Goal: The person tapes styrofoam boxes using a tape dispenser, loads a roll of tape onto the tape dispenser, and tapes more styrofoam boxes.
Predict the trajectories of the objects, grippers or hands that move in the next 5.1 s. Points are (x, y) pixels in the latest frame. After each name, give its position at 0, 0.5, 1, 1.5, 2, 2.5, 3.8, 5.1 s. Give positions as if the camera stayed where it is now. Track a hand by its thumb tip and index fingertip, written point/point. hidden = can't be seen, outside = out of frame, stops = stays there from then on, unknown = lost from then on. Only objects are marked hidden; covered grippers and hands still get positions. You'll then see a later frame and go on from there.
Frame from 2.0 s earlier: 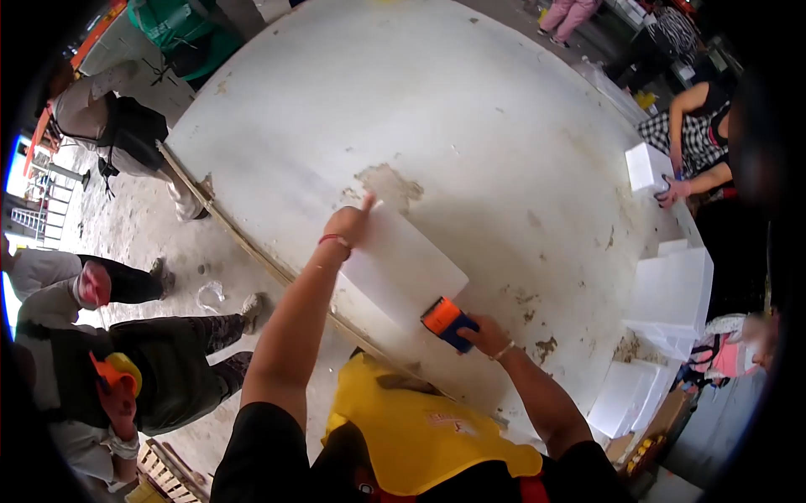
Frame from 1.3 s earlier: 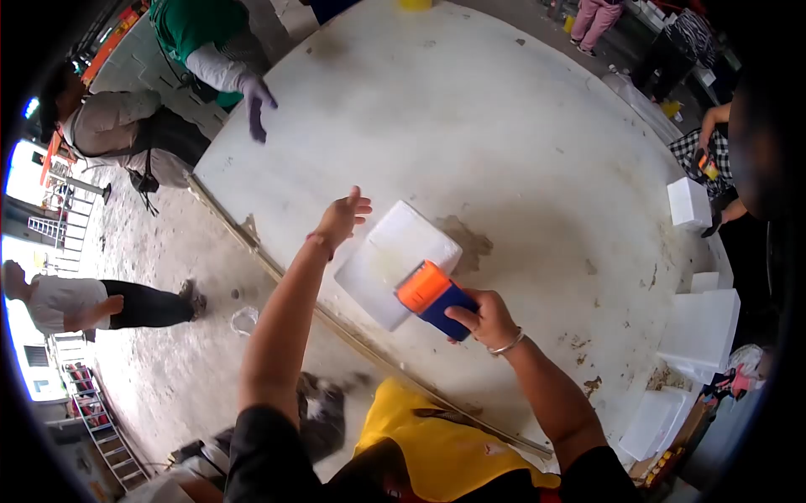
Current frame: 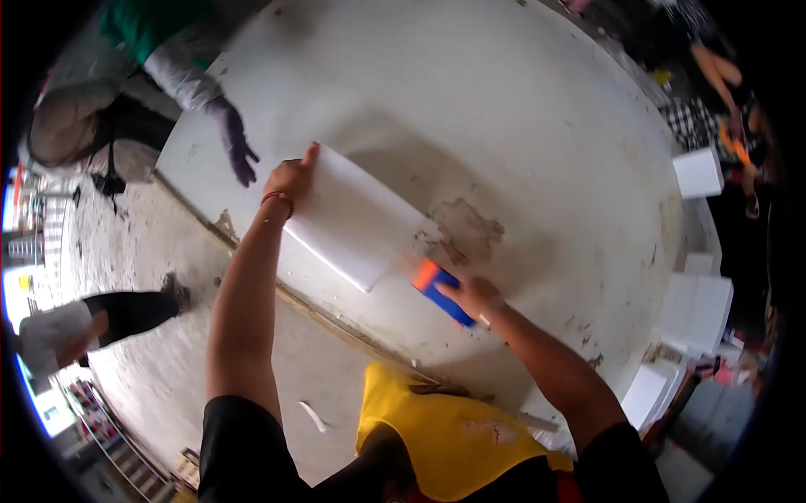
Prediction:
orange and blue tape dispenser: (442, 292) (463, 295) (569, 401) (605, 414) (664, 351) (642, 351) (550, 345) (401, 403)
white styrofoam box: (356, 216) (380, 228) (378, 219) hidden hidden hidden hidden hidden
white styrofoam box: (705, 313) (705, 313) (705, 313) (705, 313) (699, 298) (672, 306) (467, 360) (321, 240)
white styrofoam box: (674, 312) (674, 312) (674, 312) (674, 312) (669, 306) hidden (580, 312) (580, 312)
left hand: (314, 144)/(307, 172) (425, 294)/(444, 283) (438, 287)/(438, 281) (640, 336)/(637, 333) (675, 254)/(674, 253) (633, 272)/(628, 263) (338, 311)/(374, 285) (344, 453)/(292, 338)
right hand: (438, 291)/(450, 289) (462, 303)/(462, 302) (566, 410)/(555, 406) (593, 423)/(601, 414) (666, 337)/(660, 343) (635, 345)/(632, 348) (519, 363)/(547, 351) (413, 433)/(427, 365)

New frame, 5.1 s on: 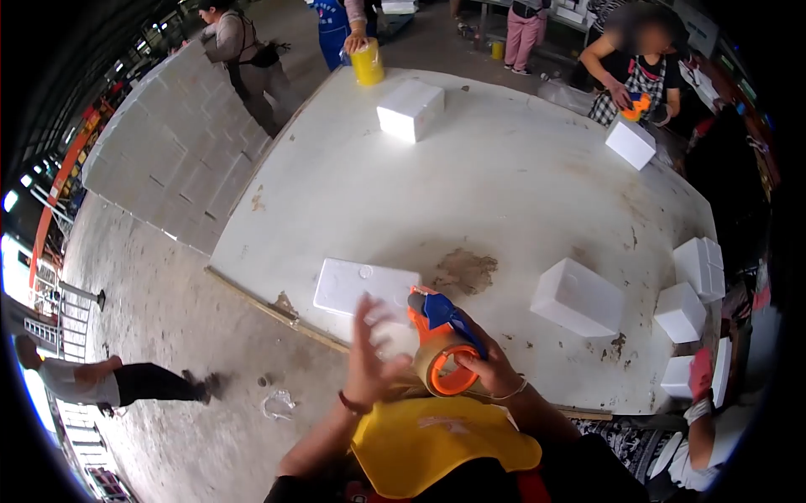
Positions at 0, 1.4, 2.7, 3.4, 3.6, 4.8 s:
orange and blue tape dispenser: (445, 340) (328, 237) (465, 342) (425, 264) (448, 283) (430, 359)
white styrofoam box: (366, 297) (366, 297) (371, 301) (377, 283) (388, 290) (391, 290)
left hand: (414, 360)/(371, 301) (329, 326)/(322, 327) (343, 280)/(336, 272) (390, 347)/(398, 303) (389, 344)/(401, 307) (404, 355)/(414, 306)
right hand: (458, 358)/(454, 312) (327, 221)/(324, 237) (471, 349)/(468, 329) (443, 279)/(431, 251) (455, 298)/(460, 265) (441, 367)/(427, 348)

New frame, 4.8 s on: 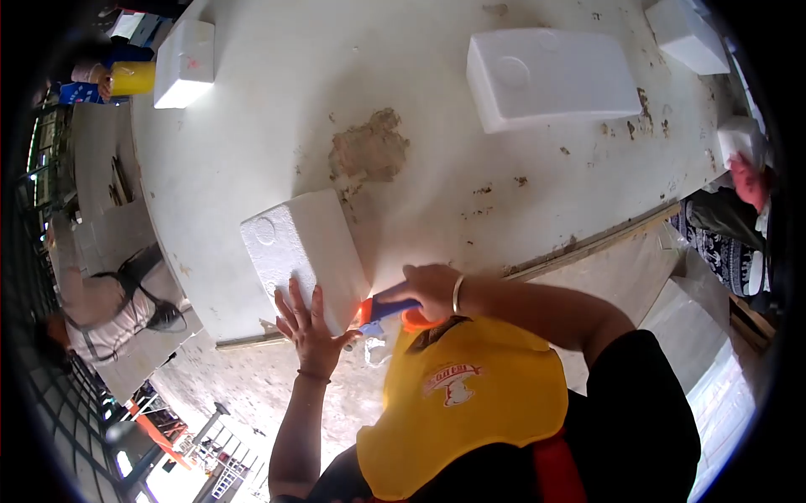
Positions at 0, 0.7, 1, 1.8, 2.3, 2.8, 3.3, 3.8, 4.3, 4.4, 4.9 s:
orange and blue tape dispenser: (395, 312) (379, 208) (388, 256) (321, 190) (275, 291) (253, 278) (196, 262) (239, 233) (285, 152) (356, 127) (342, 179)
white styrofoam box: (304, 264) (304, 264) (302, 267) (304, 256) (297, 261) (297, 261) (297, 261) (297, 261) (297, 252) stops
left hand: (364, 331)/(320, 285) (291, 346)/(249, 345) (289, 322)/(275, 316) (245, 293)/(239, 284) (226, 326)/(218, 326) (235, 348)/(225, 346) (257, 358)/(254, 356) (346, 318)/(334, 314) (255, 280)/(246, 276) (258, 275)/(249, 272) (298, 291)/(314, 296)
right hand: (415, 312)/(384, 300) (400, 228)/(363, 229) (409, 271)/(389, 257) (350, 214)/(332, 201) (286, 299)/(267, 272) (249, 274)/(249, 264) (180, 244)/(190, 264) (221, 218)/(237, 234) (286, 132)/(276, 147) (365, 110)/(344, 117) (368, 180)/(345, 159)

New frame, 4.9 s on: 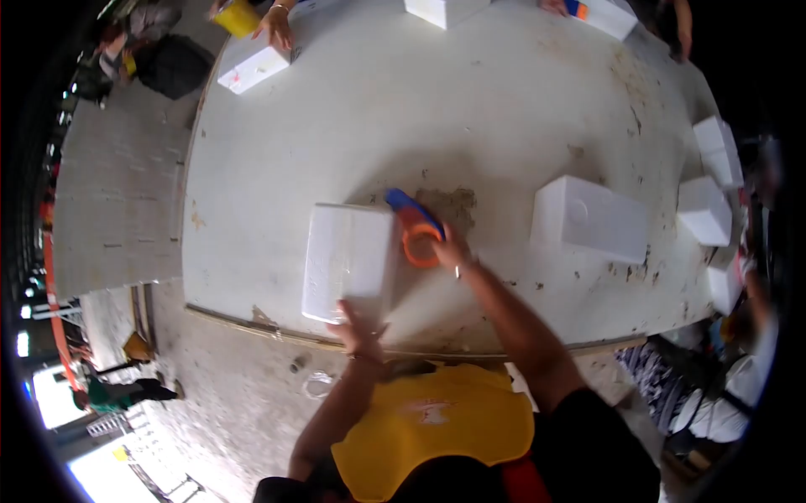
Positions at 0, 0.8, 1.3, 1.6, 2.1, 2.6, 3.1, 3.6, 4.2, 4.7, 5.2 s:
orange and blue tape dispenser: (417, 228) (456, 229) (463, 368) (409, 348) (599, 362) (635, 246) (578, 299) (565, 354) (524, 332) (398, 270) (388, 236)
white styrofoam box: (350, 263) (369, 262) (369, 262) (369, 262) (334, 237) (274, 199) stops
white styrofoam box: (589, 220) (589, 220) (589, 220) (589, 220) (589, 220) (562, 215) (463, 298) stops
left hand: (340, 300)/(341, 310) (379, 330)/(402, 299) (400, 334)/(402, 283) (410, 336)/(405, 281) (357, 305)/(354, 263) (566, 266)/(547, 226) (378, 324)/(375, 301) (537, 371)/(536, 361) (477, 350)/(464, 348) (351, 366)/(342, 363) (412, 350)/(407, 349)
right hand: (438, 239)/(426, 213) (478, 237)/(464, 210) (472, 378)/(466, 355) (414, 345)/(398, 330) (600, 386)/(600, 354) (637, 263)/(630, 251) (585, 324)/(567, 305) (585, 362)/(564, 325) (548, 336)/(519, 299) (422, 228)/(370, 246) (384, 207)/(373, 232)

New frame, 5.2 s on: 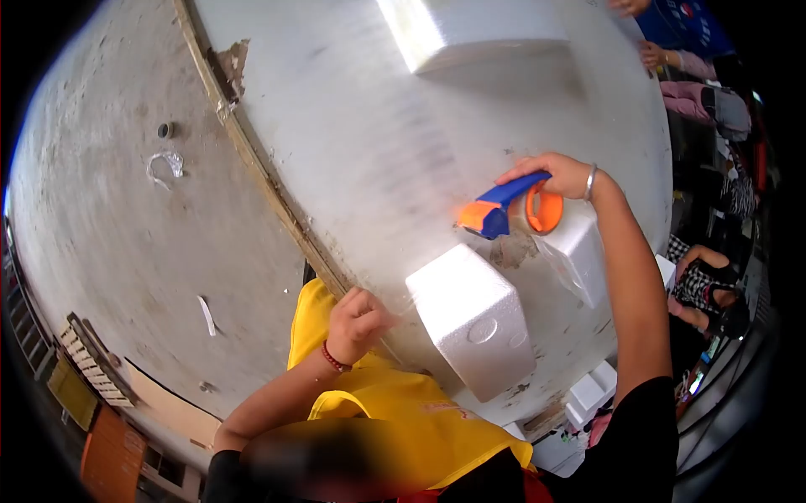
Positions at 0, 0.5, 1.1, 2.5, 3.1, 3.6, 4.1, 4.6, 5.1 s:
orange and blue tape dispenser: (510, 209) (522, 238) (521, 235) (469, 387) (535, 322) (538, 336) (422, 423) (388, 420) (384, 403)
white styrofoam box: (470, 321) (470, 321) (474, 325) (456, 317) (498, 326) (491, 320) (491, 320) (491, 320) (477, 328)
left hand: (391, 320)/(393, 319) (395, 326)/(402, 296) (441, 355)/(422, 300) (477, 325)/(459, 280) (476, 391)/(528, 347) (478, 378)/(534, 357) (486, 391)/(535, 358) (489, 389)/(536, 359) (502, 371)/(529, 346)
right hand: (546, 195)/(504, 185) (556, 228)/(516, 215) (551, 225)/(511, 214) (472, 397)/(474, 376) (529, 341)/(543, 317) (533, 352)/(545, 331) (411, 428)/(439, 417) (379, 426)/(402, 408) (385, 408)/(386, 393)

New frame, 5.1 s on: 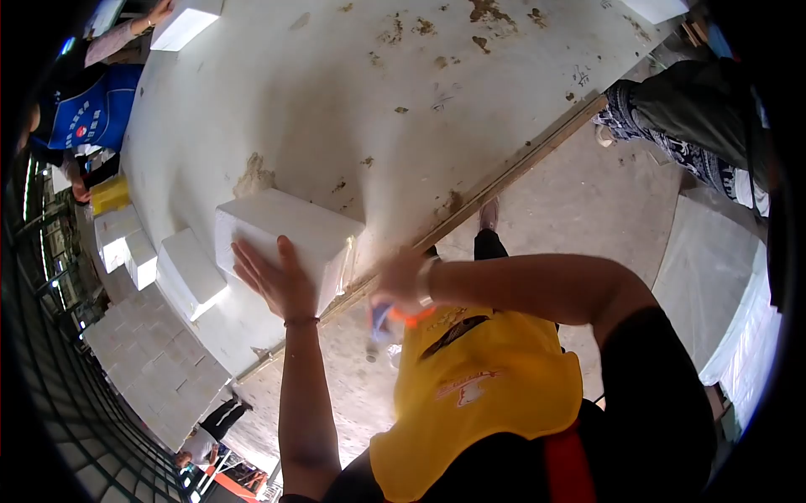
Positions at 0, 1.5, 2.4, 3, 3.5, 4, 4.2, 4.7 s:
orange and blue tape dispenser: (398, 317) (269, 160) (187, 241) (184, 240) (213, 232) (269, 72) (352, 152) (270, 141)
white styrofoam box: (288, 248) (278, 248) (244, 243) (244, 243) (244, 243) (241, 234) stops
left hand: (282, 241)/(241, 243) (241, 313)/(246, 287) (167, 275)/(159, 274) (230, 312)/(225, 315) (278, 316)/(262, 306) (220, 267)/(220, 267) (220, 265)/(220, 268) (288, 291)/(250, 264)
right hand: (398, 321)/(382, 316) (280, 198)/(272, 186) (175, 235)/(186, 229) (169, 223)/(180, 235) (198, 216)/(211, 233) (269, 67)/(267, 77) (347, 155)/(354, 133) (292, 130)/(274, 125)

